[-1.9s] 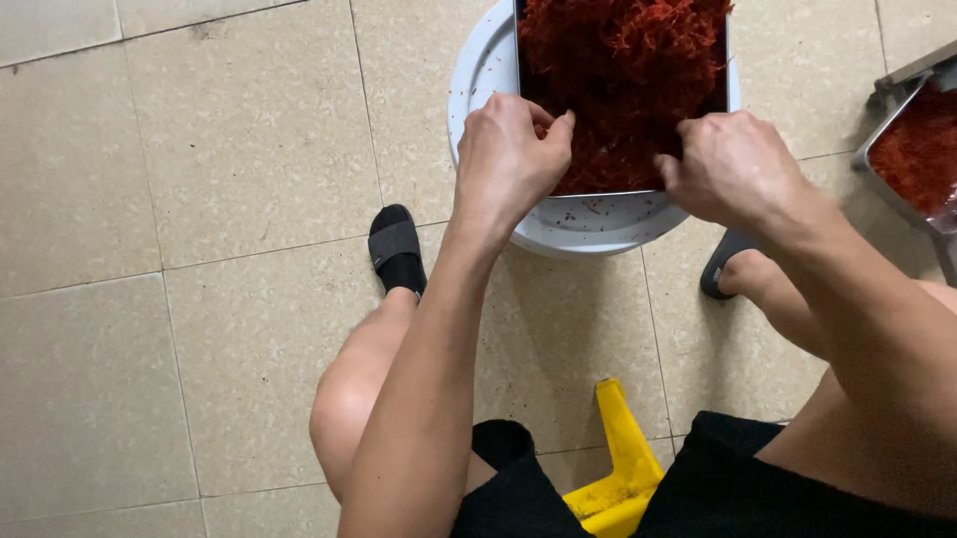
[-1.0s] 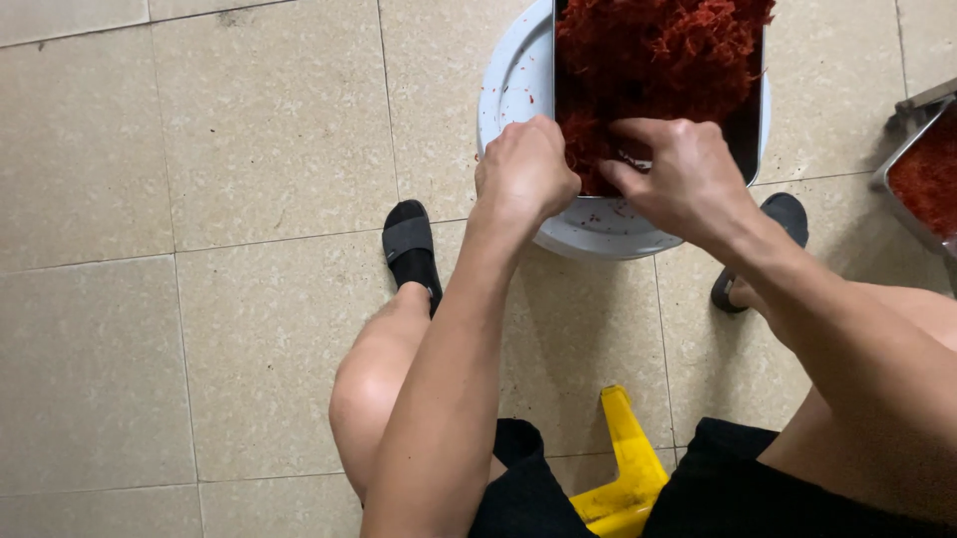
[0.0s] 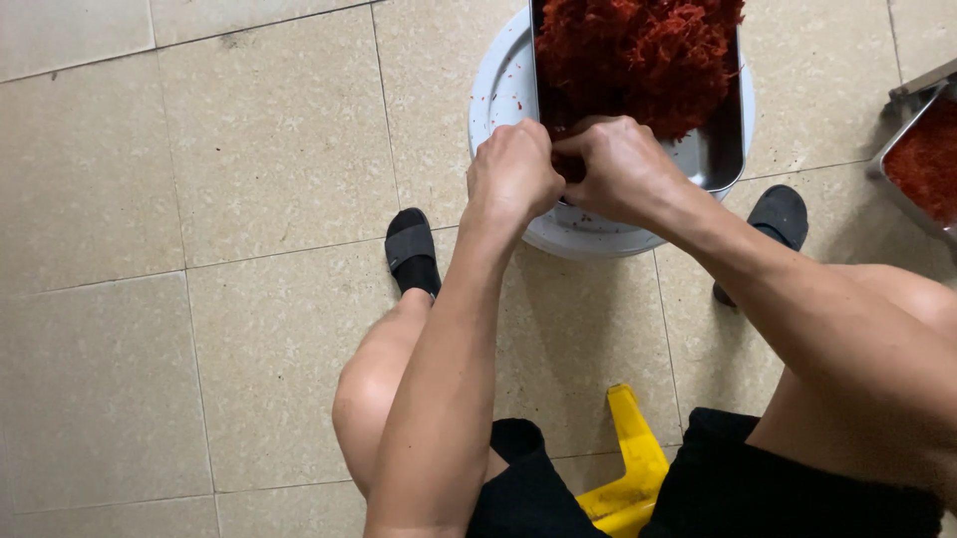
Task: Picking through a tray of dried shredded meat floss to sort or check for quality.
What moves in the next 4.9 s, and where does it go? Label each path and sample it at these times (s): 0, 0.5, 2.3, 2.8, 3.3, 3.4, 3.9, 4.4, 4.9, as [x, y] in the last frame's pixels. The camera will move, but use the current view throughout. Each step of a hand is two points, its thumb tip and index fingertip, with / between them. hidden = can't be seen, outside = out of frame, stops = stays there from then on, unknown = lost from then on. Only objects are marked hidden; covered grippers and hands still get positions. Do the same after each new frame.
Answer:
handful of fine red meat floss: [570, 163] [617, 123] outside outside outside outside hidden hidden hidden
small clump of red meat floss: hidden hidden hidden hidden hidden [545, 159] [627, 128] [635, 122] [654, 115]
left hand: [544, 175]/[535, 161] [514, 160]/[514, 170] unknown
right hand: [565, 188]/[553, 153] [617, 151]/[609, 102] outside outside outside outside outside [669, 123]/[658, 98] [703, 80]/[698, 74]

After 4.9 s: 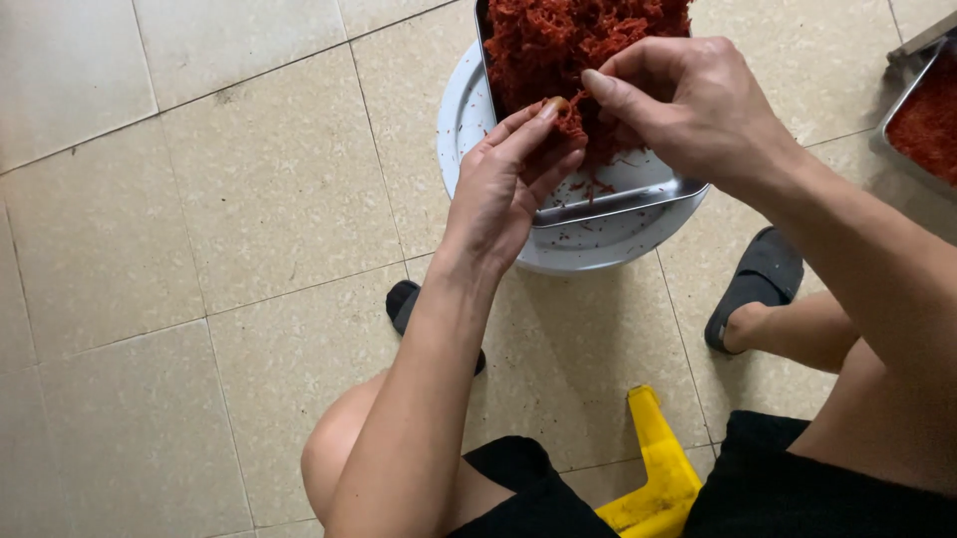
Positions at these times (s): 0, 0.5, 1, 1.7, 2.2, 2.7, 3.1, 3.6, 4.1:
left hand: [543, 115]/[555, 104] [544, 119]/[553, 101] [543, 111]/[552, 95] [569, 120]/[577, 100] [575, 110]/[584, 104] [575, 110]/[585, 108] [581, 113]/[591, 102] [584, 114]/[585, 96] [587, 114]/[584, 99]
right hand: [597, 91]/[600, 82] [612, 115]/[620, 104] [618, 89]/[617, 96] [603, 98]/[596, 101] [611, 94]/[601, 101] [611, 100]/[605, 83] [615, 87]/[605, 88] [605, 93]/[602, 100] [606, 96]/[601, 102]

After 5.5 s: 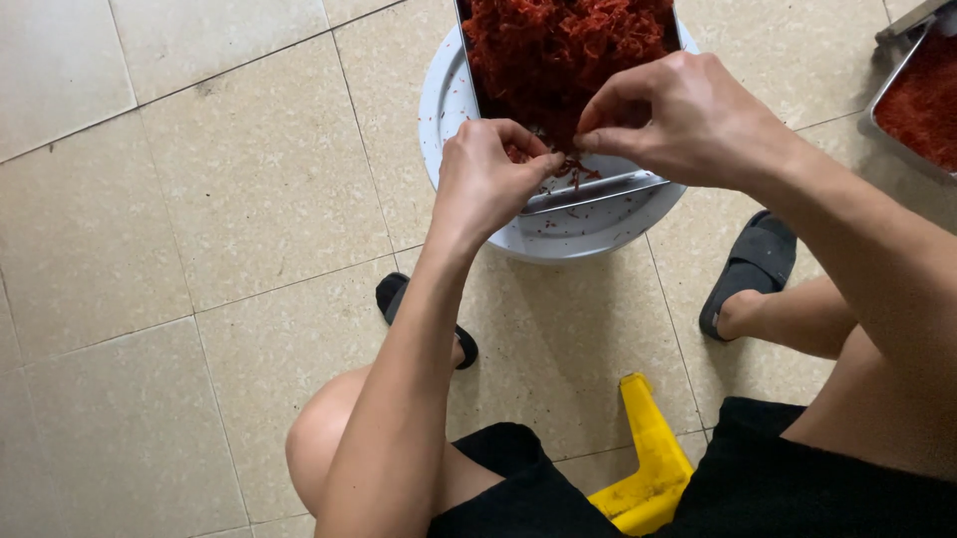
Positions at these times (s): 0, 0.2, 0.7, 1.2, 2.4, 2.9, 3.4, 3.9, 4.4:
small clump of red meat floss: [523, 154] [545, 163] [556, 125] [551, 108] [557, 112] [557, 121] [556, 121] [532, 126] [543, 140]
left hand: [552, 161]/[539, 157] [551, 122]/[566, 148] [533, 89]/[550, 62] [519, 82]/[541, 61] [546, 81]/[567, 80] [566, 88]/[581, 77] [556, 85]/[570, 80] [523, 75]/[567, 77] [558, 97]/[573, 85]
right hand: [593, 147]/[600, 125] [592, 140]/[585, 124] [577, 108]/[581, 90] [600, 73]/[600, 71] [594, 76]/[590, 74] [600, 69]/[601, 66] [597, 64]/[600, 65] [608, 56]/[615, 53] [597, 85]/[595, 89]

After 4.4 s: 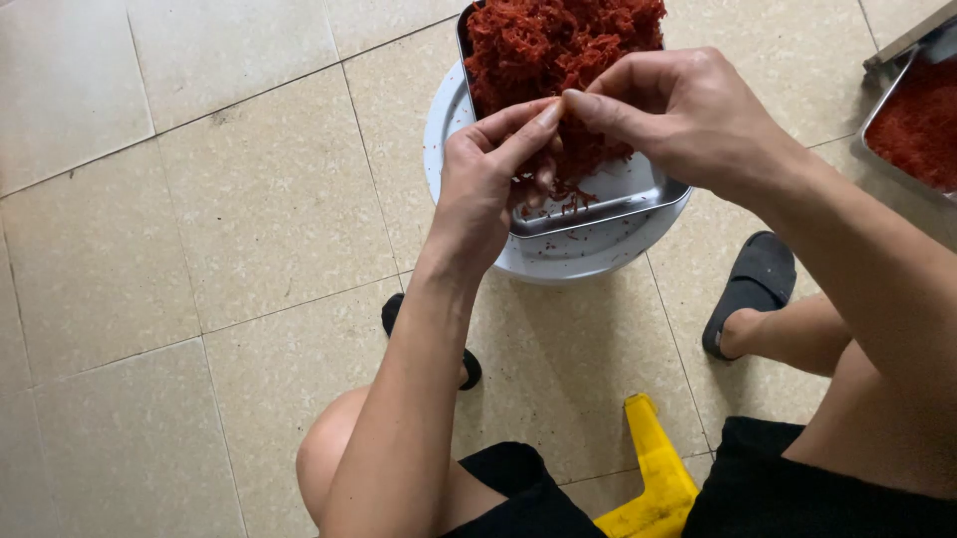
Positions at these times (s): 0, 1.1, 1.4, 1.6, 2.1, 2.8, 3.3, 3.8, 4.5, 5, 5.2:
left hand: [548, 117]/[563, 105] [547, 112]/[560, 106] [556, 119]/[570, 109] [562, 124]/[569, 115] [549, 112]/[559, 100] [557, 119]/[560, 108] [551, 115]/[551, 98] [549, 109]/[550, 96] [561, 109]/[561, 90] stops
right hand: [586, 106]/[585, 108] [598, 94]/[591, 71] [583, 104]/[585, 93] [579, 107]/[582, 101] [590, 106]/[587, 81] [585, 114]/[589, 103] [594, 90]/[589, 80] [594, 100]/[593, 85] [581, 90]/[577, 89] [574, 85]/[579, 91] [573, 86]/[576, 99]

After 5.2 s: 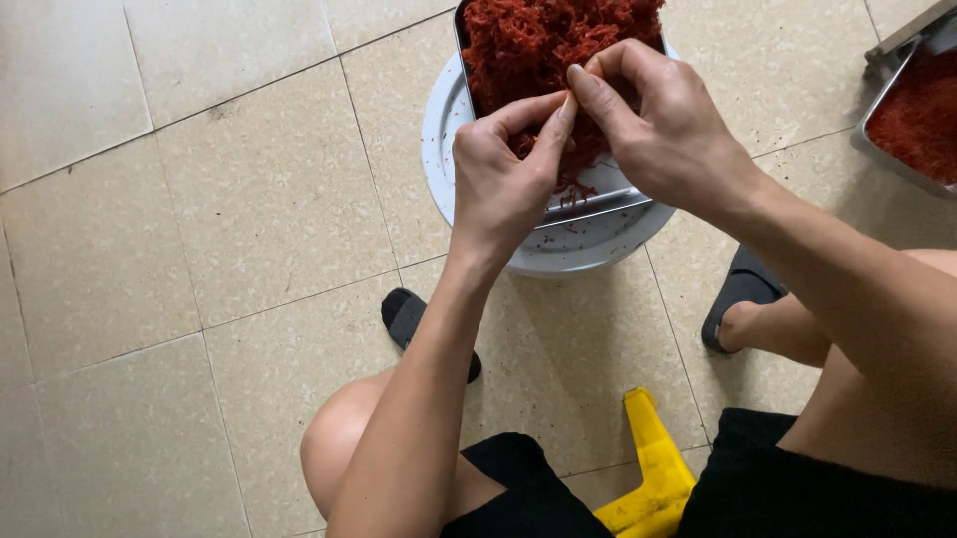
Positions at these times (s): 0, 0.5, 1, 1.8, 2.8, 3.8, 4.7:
left hand: [570, 111]/[569, 93] [550, 103]/[550, 90] [566, 111]/[570, 97] [559, 104]/[562, 93] [554, 111]/[566, 106] [568, 110]/[570, 100] [549, 105]/[552, 96]
right hand: [576, 83]/[579, 96] [595, 68]/[586, 88] [580, 88]/[580, 93] [576, 87]/[576, 85] [579, 89]/[576, 93] [578, 92]/[578, 98] [595, 71]/[588, 78]

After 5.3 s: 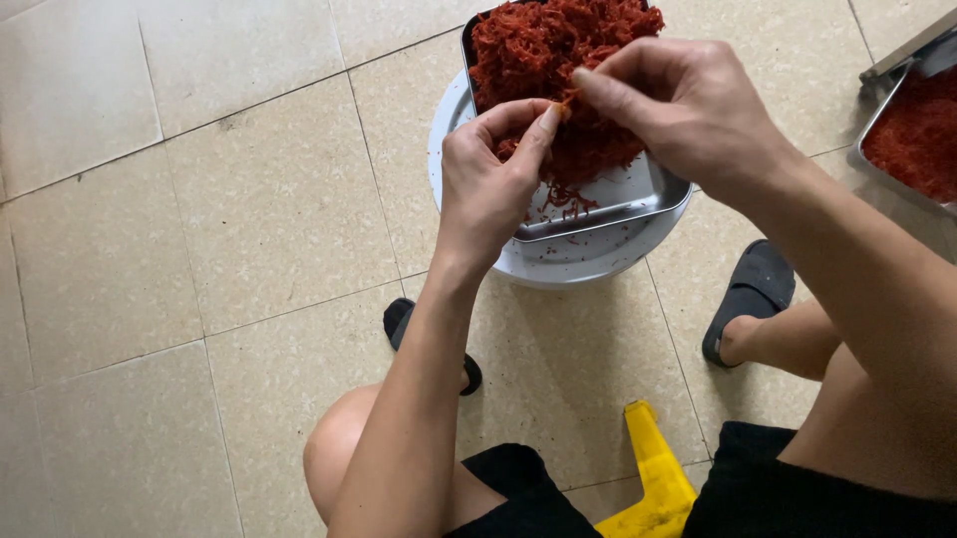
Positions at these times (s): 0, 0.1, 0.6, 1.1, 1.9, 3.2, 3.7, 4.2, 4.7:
small clump of red meat floss: [523, 146] [522, 145] [516, 143] [504, 149] hidden hidden hidden hidden [543, 167]
left hand: [555, 117]/[557, 112] [550, 114]/[552, 108] [536, 96]/[540, 103] [518, 107]/[526, 128] [526, 187]/[525, 188] [510, 166]/[510, 173] [509, 162]/[507, 169] [529, 184]/[525, 186] [551, 130]/[564, 100]
right hand: [587, 90]/[582, 94] [612, 60]/[600, 69] [592, 90]/[580, 87] [599, 111]/[599, 105] [580, 200]/[563, 183] [555, 186]/[536, 178] [577, 197]/[556, 190] [598, 179]/[593, 160] [586, 143]/[574, 163]

